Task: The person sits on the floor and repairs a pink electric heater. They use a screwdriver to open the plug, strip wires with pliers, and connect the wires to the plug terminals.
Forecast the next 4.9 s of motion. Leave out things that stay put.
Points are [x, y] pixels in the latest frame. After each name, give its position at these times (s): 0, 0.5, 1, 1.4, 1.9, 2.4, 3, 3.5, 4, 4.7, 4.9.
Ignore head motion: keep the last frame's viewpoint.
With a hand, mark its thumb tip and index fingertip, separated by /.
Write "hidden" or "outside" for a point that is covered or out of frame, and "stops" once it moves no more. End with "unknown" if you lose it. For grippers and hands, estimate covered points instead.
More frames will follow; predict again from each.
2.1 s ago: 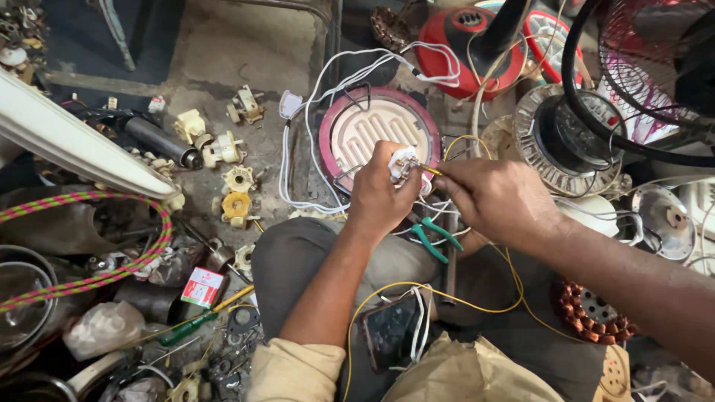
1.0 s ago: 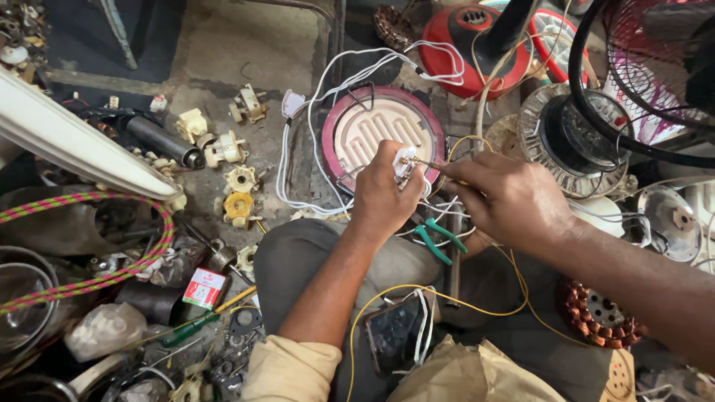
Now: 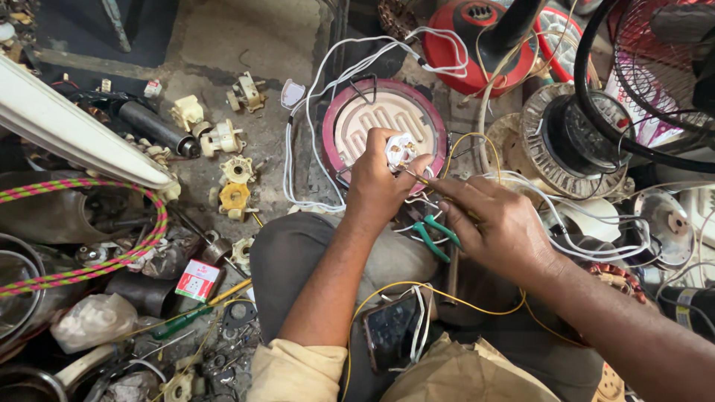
yellow-handled screwdriver: [438, 190] [437, 186] [439, 188] [444, 191] [441, 188] [435, 184] [433, 181] [443, 174] [440, 192] [440, 187] [444, 182]
right hand: [448, 211]/[432, 181] [446, 208]/[436, 178] [446, 207]/[435, 176] [446, 182]/[431, 187] [448, 182]/[439, 187] [450, 188]/[448, 193] [436, 194]/[434, 180] [450, 191]/[443, 166] [435, 200]/[430, 175] [421, 196]/[430, 172] [429, 187]/[436, 176]

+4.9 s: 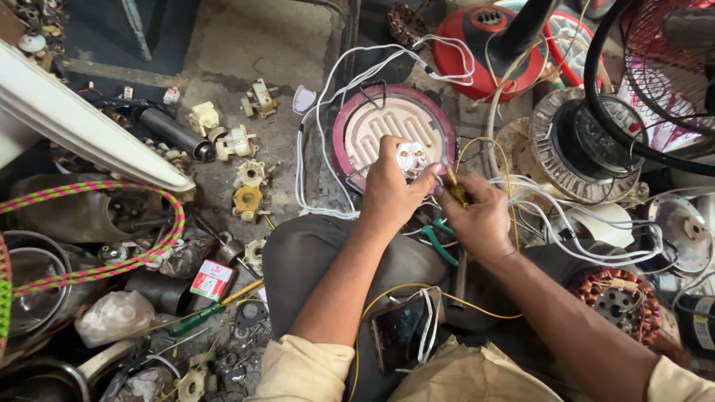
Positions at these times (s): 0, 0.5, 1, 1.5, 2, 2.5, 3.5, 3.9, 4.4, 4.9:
white three-pin plug body with cord: [410, 157] [410, 160] [417, 162] [416, 167] [414, 166] [414, 164] [424, 163] [422, 161] [422, 159] [417, 156]
yellow-handled screwdriver: [455, 188] [446, 186] [459, 178] [456, 188] [452, 199] [445, 197] [449, 191] [447, 185] [448, 187] [438, 179]
left hand: [437, 166]/[406, 145] [430, 172]/[408, 148] [436, 180]/[412, 156] [439, 177]/[413, 159] [436, 175]/[413, 157] [436, 174]/[413, 159] [440, 173]/[421, 153] [438, 170]/[419, 151] [439, 172]/[416, 149] [424, 168]/[412, 144]
right hand: [439, 193]/[447, 182] [451, 194]/[439, 177] [451, 186]/[450, 176] [441, 192]/[444, 177] [459, 220]/[454, 193] [453, 218]/[448, 194] [459, 193]/[458, 196] [460, 204]/[448, 185] [459, 190]/[458, 191] [447, 188]/[445, 181]

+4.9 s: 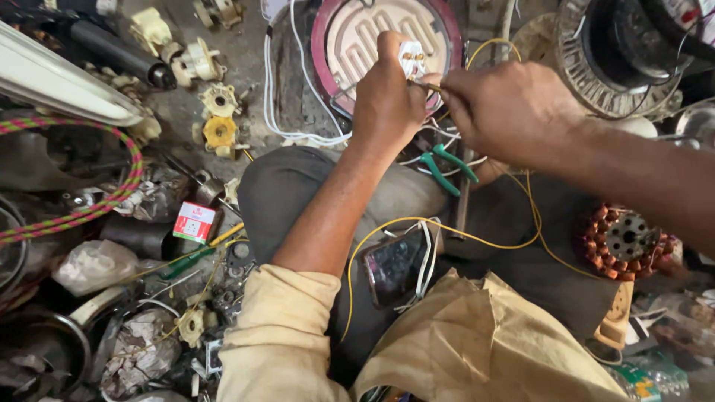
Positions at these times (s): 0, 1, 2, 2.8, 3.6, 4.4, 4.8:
white three-pin plug body with cord: [412, 59] [407, 50] [400, 54] [390, 61] [396, 61] [374, 59] [367, 59]
yellow-handled screwdriver: [438, 88] [437, 77] [445, 91] [442, 67] [442, 69] [436, 209] [436, 209]
green-handled needle-nose pliers: [436, 157] [436, 157] [436, 157] [436, 157] [436, 157] [424, 158] [455, 157]
left hand: [421, 76]/[405, 41] [427, 63]/[397, 31] [428, 63]/[392, 34] [422, 57]/[387, 51] [421, 56]/[393, 54] [339, 34]/[365, 34] [337, 33]/[366, 37]
right hand: [449, 100]/[446, 91] [453, 100]/[438, 71] [452, 82]/[439, 83] [460, 98]/[442, 61] [452, 90]/[444, 66] [434, 182]/[437, 156] [460, 165]/[474, 166]

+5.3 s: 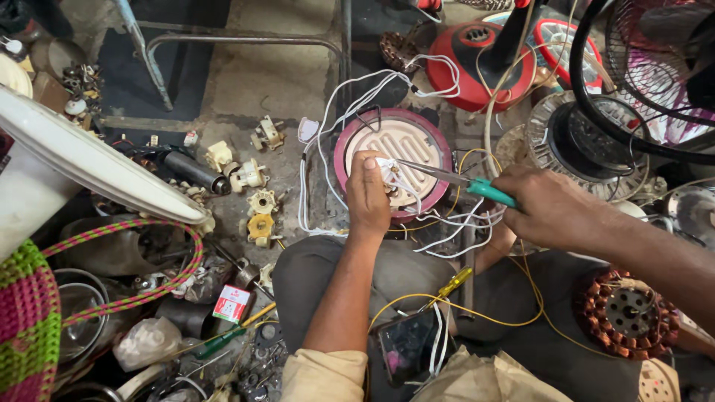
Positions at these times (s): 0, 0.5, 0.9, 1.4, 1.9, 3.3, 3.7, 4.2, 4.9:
white three-pin plug body with cord: [387, 171] [388, 173] [399, 174] [406, 180] [411, 183] [405, 180] stops
green-handled needle-nose pliers: [475, 186] [475, 191] [479, 198] [474, 226] [484, 234] [494, 203] [494, 201] [489, 207] [487, 210]
left hand: [368, 160]/[385, 160] [370, 160]/[384, 160] [394, 167]/[394, 163] [404, 174]/[400, 164] [401, 182]/[406, 170] [395, 178]/[398, 165] stops
right hand: [508, 216]/[491, 193] [507, 221]/[493, 199] [505, 227]/[504, 230] [506, 260]/[493, 251] [524, 266]/[484, 259] [532, 241]/[517, 239] [528, 235]/[512, 242] [528, 246]/[517, 242] [521, 245]/[507, 242]

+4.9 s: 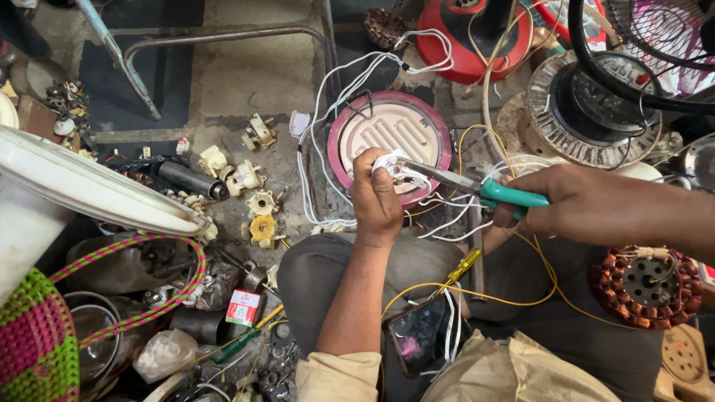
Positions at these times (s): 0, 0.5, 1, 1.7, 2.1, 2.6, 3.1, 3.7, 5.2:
green-handled needle-nose pliers: [484, 191] [478, 193] [469, 205] [488, 198] [498, 196] [474, 210] [471, 201] [475, 205] [472, 185]
left hand: [381, 167]/[384, 152] [380, 166]/[382, 150] [375, 165]/[376, 148] [359, 160]/[375, 142] [367, 143]/[386, 137] [372, 140]/[376, 137] [382, 142]/[383, 139] [383, 143]/[393, 158] [373, 136]/[378, 158]
right hand: [521, 226]/[507, 224] [513, 229]/[498, 230] [506, 244]/[498, 240] [517, 242]/[488, 231] [525, 230]/[503, 211] [513, 234]/[494, 240] [507, 229]/[496, 229] [518, 235]/[500, 227] [514, 213]/[492, 188]

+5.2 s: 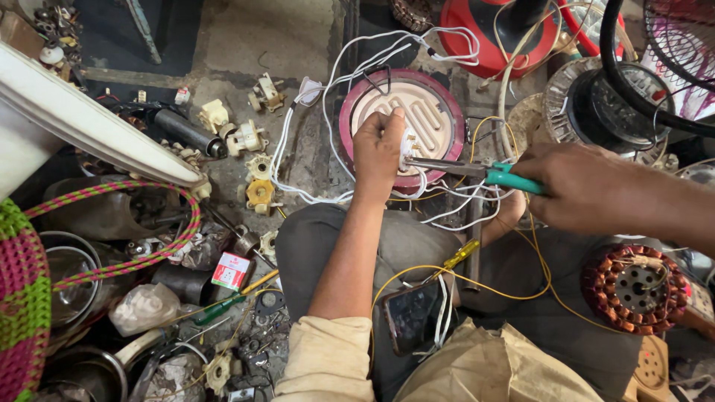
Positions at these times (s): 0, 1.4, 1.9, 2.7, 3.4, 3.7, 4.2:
white three-pin plug body with cord: [407, 151] [387, 138] [390, 168] [375, 175] [371, 161] [372, 164] [445, 153]
yellow-handled screwdriver: [457, 258] [457, 258] [457, 258] [457, 258] [453, 253] [462, 218] [466, 138]
green-handled needle-nose pliers: [492, 173] [529, 165] [508, 159] [471, 166] [471, 166] [471, 166] hidden
left hand: [398, 113]/[398, 136] [374, 99]/[391, 104] [368, 129]/[379, 147] [340, 141]/[353, 157] [344, 121]/[355, 144] [343, 120]/[365, 136] [299, 76]/[299, 73]
right hand: [530, 205]/[509, 179] [558, 202]/[544, 170] [506, 144]/[496, 152] outside [452, 250]/[444, 234] [472, 230]/[463, 208] [467, 144]/[434, 179]

